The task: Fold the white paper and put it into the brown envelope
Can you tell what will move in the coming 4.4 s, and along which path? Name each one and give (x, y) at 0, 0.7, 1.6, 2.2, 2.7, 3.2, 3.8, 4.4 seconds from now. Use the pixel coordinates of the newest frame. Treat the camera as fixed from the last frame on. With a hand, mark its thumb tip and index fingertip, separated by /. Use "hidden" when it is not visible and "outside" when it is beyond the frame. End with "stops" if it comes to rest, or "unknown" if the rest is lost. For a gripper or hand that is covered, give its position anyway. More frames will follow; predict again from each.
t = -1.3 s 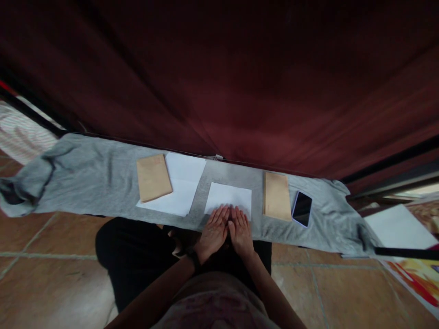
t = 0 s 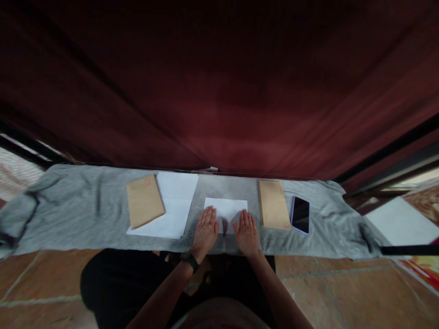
left hand: (217, 223)/(217, 209) (219, 213)/(219, 200) (217, 229)/(216, 214) (233, 237)/(231, 214) unknown
right hand: (233, 223)/(239, 211) (230, 213)/(234, 202) (245, 222)/(250, 213) (245, 212)/(244, 218) (245, 214)/(246, 205) (231, 231)/(230, 218) (246, 223)/(248, 214) (248, 219)/(247, 218)

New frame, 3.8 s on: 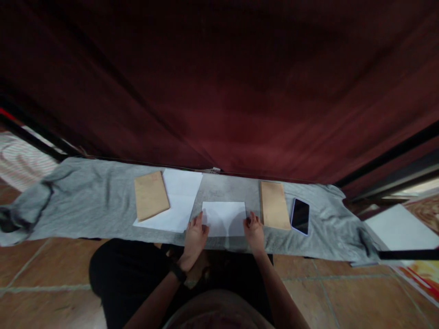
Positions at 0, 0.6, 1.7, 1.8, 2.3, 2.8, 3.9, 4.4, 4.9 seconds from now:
left hand: (205, 226)/(203, 213) (207, 217)/(206, 205) (217, 238)/(212, 222) (216, 238)/(211, 223) (230, 227)/(233, 213) (221, 223)/(218, 210) (223, 214)/(220, 202) (220, 216)/(216, 202) (231, 234)/(235, 220)
right hand: (247, 222)/(249, 214) (250, 218)/(248, 217) (239, 243)/(245, 227) (241, 244)/(247, 228) (232, 226)/(232, 214) (239, 226)/(245, 214) (239, 215)/(245, 204) (242, 218)/(248, 207) (229, 232)/(231, 218)

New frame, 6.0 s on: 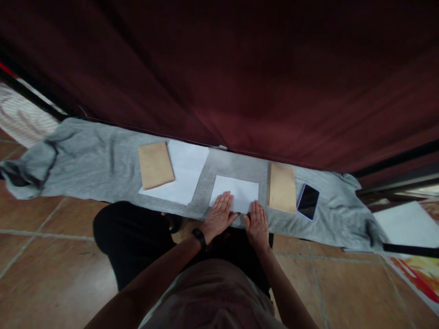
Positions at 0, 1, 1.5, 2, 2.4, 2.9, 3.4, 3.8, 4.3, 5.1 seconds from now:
left hand: (236, 215)/(233, 198) (234, 213)/(232, 196) (233, 213)/(232, 197) (234, 207)/(235, 192) (238, 194)/(238, 181) (224, 191)/(221, 178) (232, 203)/(234, 189) (227, 205)/(226, 192) (225, 205)/(228, 192) (222, 204)/(221, 189)
right hand: (245, 217)/(253, 204) (246, 205)/(254, 194) (234, 195)/(238, 183) (242, 197)/(249, 185) (242, 197)/(249, 186) (242, 197)/(249, 186) (242, 197)/(249, 186) (243, 196)/(249, 186) (232, 206)/(235, 195) (243, 210)/(252, 198)

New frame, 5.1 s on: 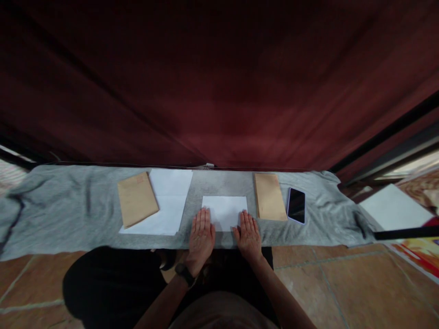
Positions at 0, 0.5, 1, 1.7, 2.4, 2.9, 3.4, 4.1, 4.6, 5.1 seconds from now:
left hand: (212, 227)/(209, 211) (227, 213)/(224, 200) (223, 213)/(221, 199) (222, 213)/(218, 200) (213, 215)/(205, 204) (227, 214)/(223, 202) (220, 219)/(214, 206) (215, 220)/(214, 207) (221, 226)/(221, 212) (223, 229)/(226, 215)
right hand: (235, 229)/(242, 214) (235, 228)/(242, 213) (232, 221)/(234, 208) (232, 212)/(235, 200) (236, 216)/(242, 203) (236, 216)/(242, 203) (232, 204)/(232, 195) (239, 200)/(238, 202) (240, 216)/(238, 214) (228, 225)/(225, 213)

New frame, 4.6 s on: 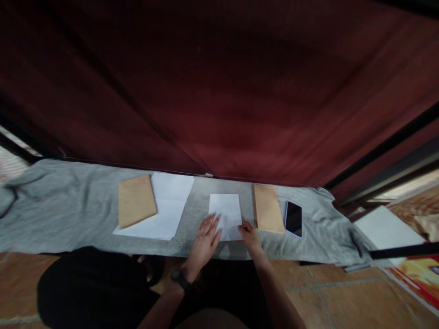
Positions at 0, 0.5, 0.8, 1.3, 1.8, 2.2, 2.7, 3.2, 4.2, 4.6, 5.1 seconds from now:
left hand: (219, 234)/(220, 219) (221, 238)/(225, 224) (218, 238)/(219, 222) (211, 238)/(211, 221) (230, 251)/(229, 231) (227, 255)/(224, 232) (227, 256)/(226, 234) (224, 237)/(228, 222) (217, 241)/(221, 230) (211, 241)/(222, 230) (209, 242)/(219, 232)
right hand: (238, 225)/(236, 224) (226, 233)/(224, 221) (225, 236)/(227, 221) (234, 240)/(239, 224) (231, 246)/(233, 229) (237, 249)/(239, 232) (236, 250)/(239, 232) (227, 237)/(228, 223) (234, 237)/(240, 221) (234, 237)/(240, 221) (234, 244)/(233, 228)

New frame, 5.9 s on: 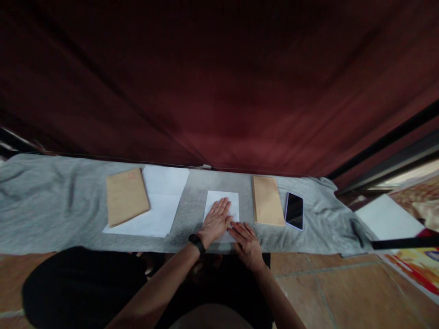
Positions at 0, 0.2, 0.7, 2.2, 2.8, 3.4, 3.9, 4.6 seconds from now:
left hand: (231, 217)/(230, 204) (221, 211)/(220, 199) (196, 230)/(210, 221) (204, 214)/(205, 216) (204, 210)/(203, 213) (206, 207)/(203, 209) stops
right hand: (236, 243)/(228, 230) (236, 243)/(228, 231) (237, 239)/(229, 229) (237, 216)/(235, 220) (236, 210)/(237, 209) (236, 208)/(238, 208) (226, 211)/(227, 200) (216, 220)/(221, 207)

